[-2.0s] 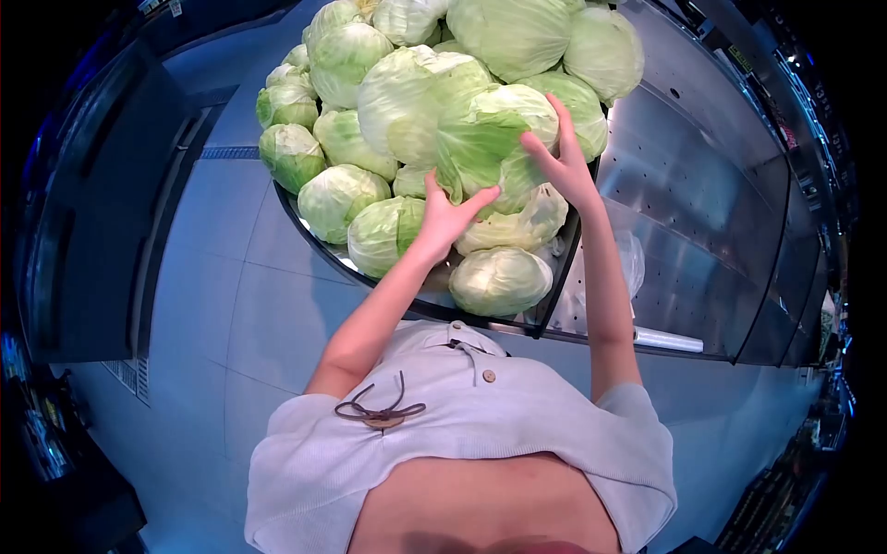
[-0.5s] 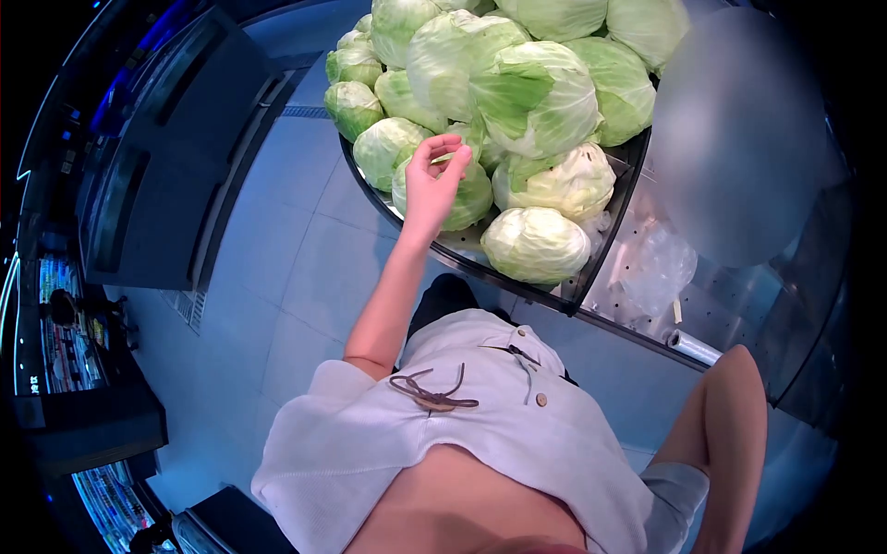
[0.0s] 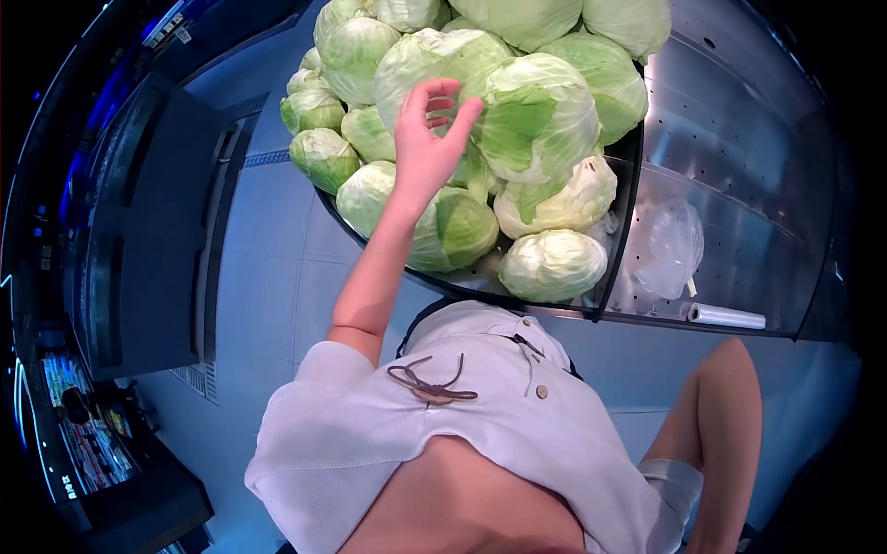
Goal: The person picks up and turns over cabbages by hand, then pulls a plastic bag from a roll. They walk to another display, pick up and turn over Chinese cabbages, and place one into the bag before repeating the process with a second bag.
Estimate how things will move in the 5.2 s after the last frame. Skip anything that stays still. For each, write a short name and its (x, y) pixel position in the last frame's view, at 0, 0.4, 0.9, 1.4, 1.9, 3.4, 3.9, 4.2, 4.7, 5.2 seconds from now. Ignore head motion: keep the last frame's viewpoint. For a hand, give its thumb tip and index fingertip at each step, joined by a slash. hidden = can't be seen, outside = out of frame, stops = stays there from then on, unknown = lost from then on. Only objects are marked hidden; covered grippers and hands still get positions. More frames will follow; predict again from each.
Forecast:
pale round cabbage: (628, 18) (628, 18) (628, 18) (628, 18) (628, 18) (628, 18) (628, 18) (628, 18) (633, 7) (679, 20)
clear plastic bag: (668, 248) (668, 248) (668, 248) (668, 248) (668, 248) (686, 239) (675, 259) stops

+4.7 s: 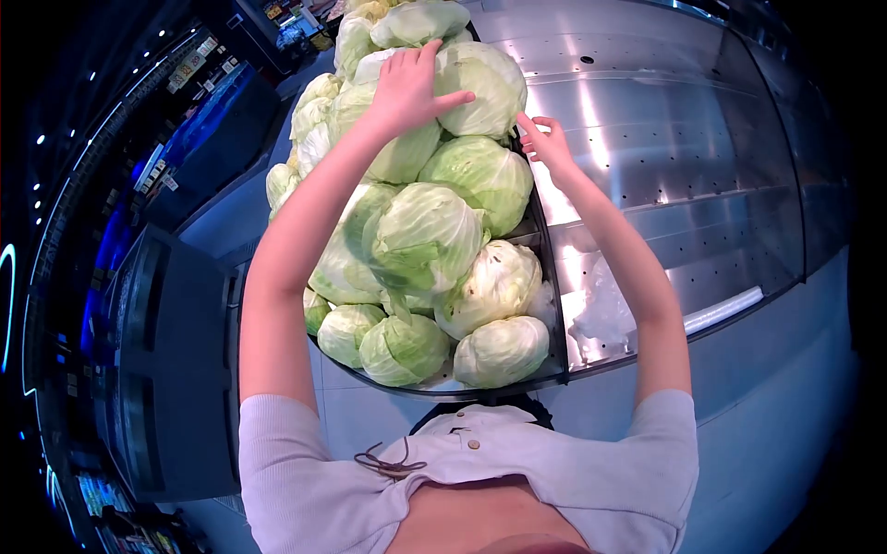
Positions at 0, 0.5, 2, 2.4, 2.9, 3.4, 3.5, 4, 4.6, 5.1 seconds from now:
pale round cabbage: (480, 89) (517, 76) (522, 290) stops
left hand: (469, 100)/(435, 46) (520, 69)/outside (542, 299)/(546, 246) (536, 278)/(538, 233) (548, 314)/(560, 288) (503, 367)/(468, 320) (505, 354)/(462, 307) (508, 326)/(473, 287) (493, 381)/(485, 373) (588, 393)/(588, 388)
right hand: (514, 118)/(530, 124) (531, 91)/(516, 92) (547, 315)/(565, 286) (541, 313)/(562, 284) (586, 327)/(599, 313) (535, 307)/(565, 269) (532, 307)/(565, 272) (546, 296)/(570, 277) (595, 320)/(597, 300) (647, 301)/(648, 298)

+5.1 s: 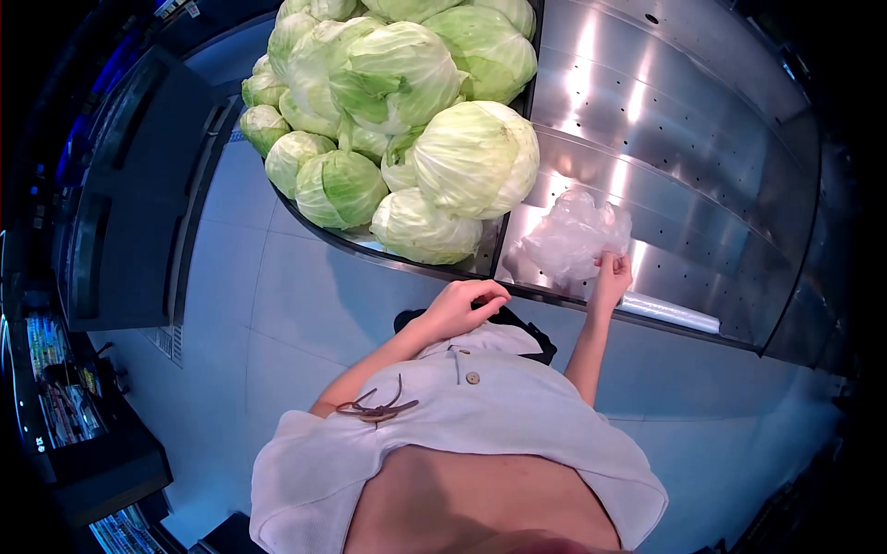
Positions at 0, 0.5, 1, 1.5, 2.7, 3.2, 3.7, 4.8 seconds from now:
clear plastic bag: (577, 237) (564, 243) (341, 276) (222, 249) (189, 113) (234, 43) outside outside
left hand: (503, 303)/(505, 298) (462, 300)/(481, 253) (319, 306)/(337, 284) (236, 259)/(248, 245) (185, 121)/(191, 118) (220, 53)/(231, 52) (248, 6)/(256, 6) outside
right hand: (605, 250)/(607, 249) (620, 261)/(606, 235) (367, 259)/(357, 259) (233, 201)/(225, 207) (179, 100)/(180, 104) (227, 47)/(235, 43) outside outside

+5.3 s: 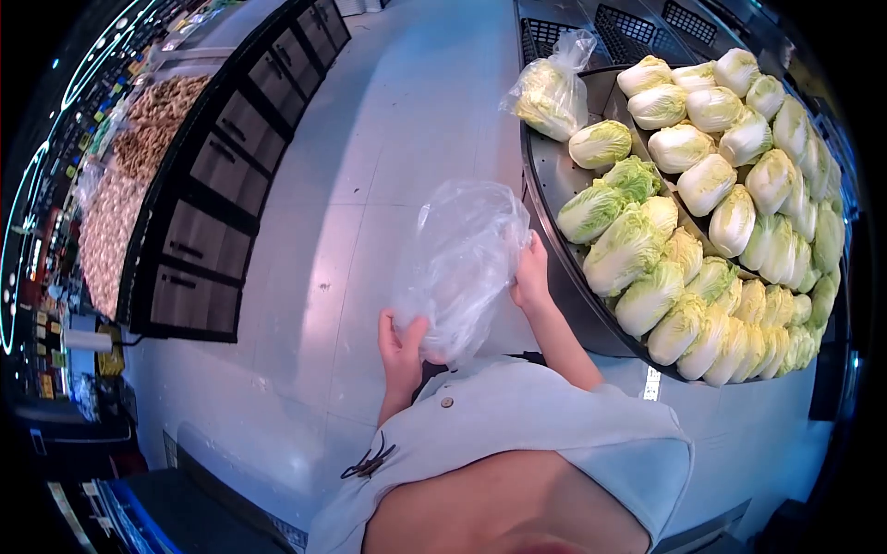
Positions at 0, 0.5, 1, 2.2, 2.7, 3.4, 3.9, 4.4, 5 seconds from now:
clear plastic bag: (460, 269) (479, 154) (440, 42) outside outside outside outside outside outside
left hand: (418, 321)/(408, 308) (422, 167)/(422, 149) (408, 58)/(409, 57) outside outside outside outside outside outside
right hand: (515, 232)/(511, 232) (532, 144)/(537, 145) (487, 21)/(480, 24) outside outside outside outside outside outside

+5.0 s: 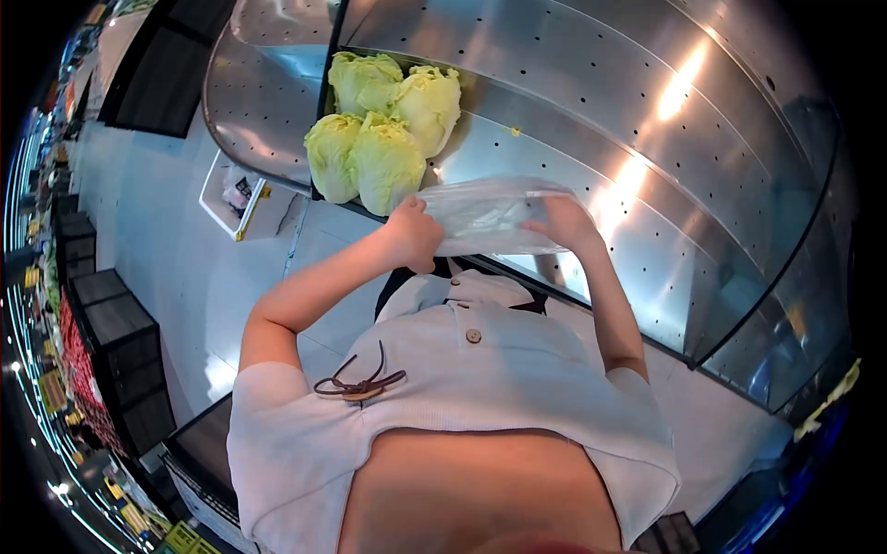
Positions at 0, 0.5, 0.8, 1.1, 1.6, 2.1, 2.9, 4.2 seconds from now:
clear plastic bag: (499, 217) (492, 229) (473, 238) (496, 252) (525, 216) (523, 193) (527, 218) (547, 191)
left hand: (424, 261)/(414, 245) (451, 224)/(453, 218) (415, 229)/(473, 196) (447, 208)/(463, 193) (497, 153)/(511, 158) (471, 223)/(470, 186) (506, 225)/(512, 208) (418, 180)/(388, 129)
right hand: (532, 225)/(537, 197) (527, 235)/(525, 246) (552, 281)/(552, 255) (618, 278)/(595, 267) (625, 245)/(613, 223) (581, 263)/(577, 227) (547, 240)/(570, 214) (388, 198)/(426, 155)

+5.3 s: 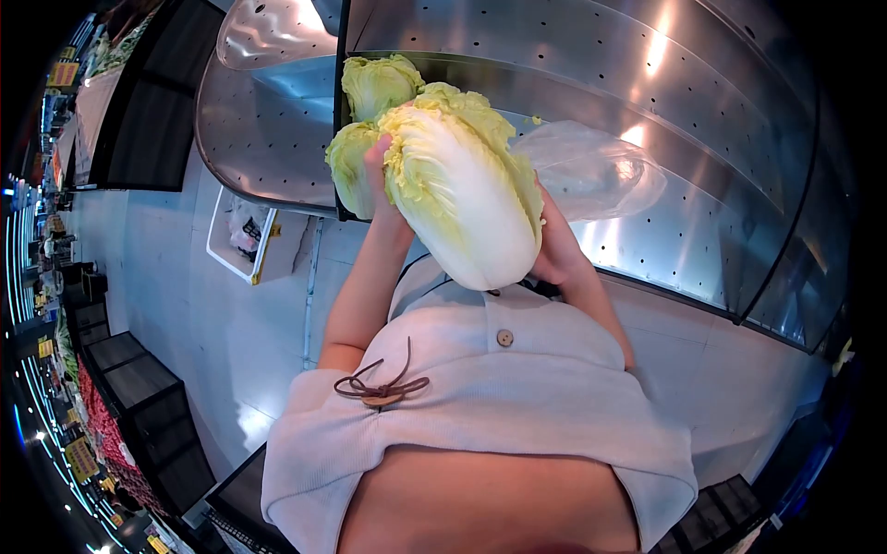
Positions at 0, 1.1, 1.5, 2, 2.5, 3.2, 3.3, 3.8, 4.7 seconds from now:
clear plastic bag: (585, 170) (585, 170) (585, 170) (585, 170) (585, 170) (584, 195) (584, 194) (585, 202) (573, 206)
yellow-white Chinese cabbage: (463, 188) (492, 175) (502, 198) (512, 214) (577, 226) (569, 160) (569, 172) (565, 206) (565, 210)
left hand: (369, 134)/(416, 106) (345, 108)/(443, 112) (379, 102)/(461, 116) (491, 172)/(485, 142) (558, 177)/(563, 187) (560, 132)/(550, 125) (569, 147)/(558, 137) (570, 188)/(560, 169) (542, 178)/(547, 172)
right hand: (534, 171)/(478, 177) (535, 195)/(501, 163) (529, 216)/(506, 168) (531, 196)/(513, 186) (631, 184)/(648, 177) (602, 241)/(625, 197) (612, 237)/(639, 199) (608, 190)/(609, 180) (536, 199)/(542, 174)

